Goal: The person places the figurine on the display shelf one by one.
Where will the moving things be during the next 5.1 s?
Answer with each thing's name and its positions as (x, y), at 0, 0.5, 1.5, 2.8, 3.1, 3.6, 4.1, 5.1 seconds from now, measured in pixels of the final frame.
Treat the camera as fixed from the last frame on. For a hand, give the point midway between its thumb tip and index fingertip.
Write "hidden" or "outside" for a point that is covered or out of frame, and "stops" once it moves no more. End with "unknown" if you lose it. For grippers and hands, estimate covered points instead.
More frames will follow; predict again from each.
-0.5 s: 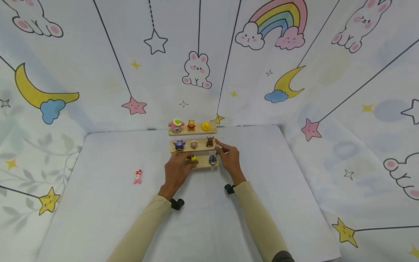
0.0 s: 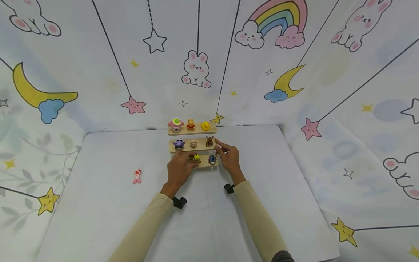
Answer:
pink piglet figurine: (137, 176) (137, 176) hidden (143, 174) (144, 175) (144, 173) (144, 173) (152, 166)
left hand: (199, 159) (198, 159) (157, 162) (143, 174) (144, 176) (143, 174) (146, 172) (153, 166)

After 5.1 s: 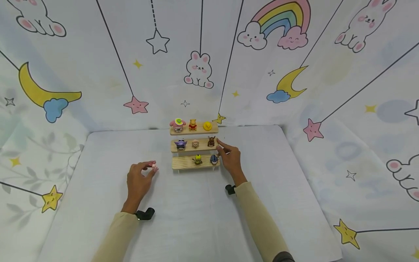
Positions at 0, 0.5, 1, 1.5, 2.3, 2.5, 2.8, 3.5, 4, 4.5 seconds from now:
pink piglet figurine: (154, 166) (163, 162) (167, 159) (171, 158) (179, 158) stops
left hand: (155, 166) (164, 162) (169, 159) (173, 158) (180, 158) (181, 158) (182, 159) (183, 160) (182, 159) (179, 159)

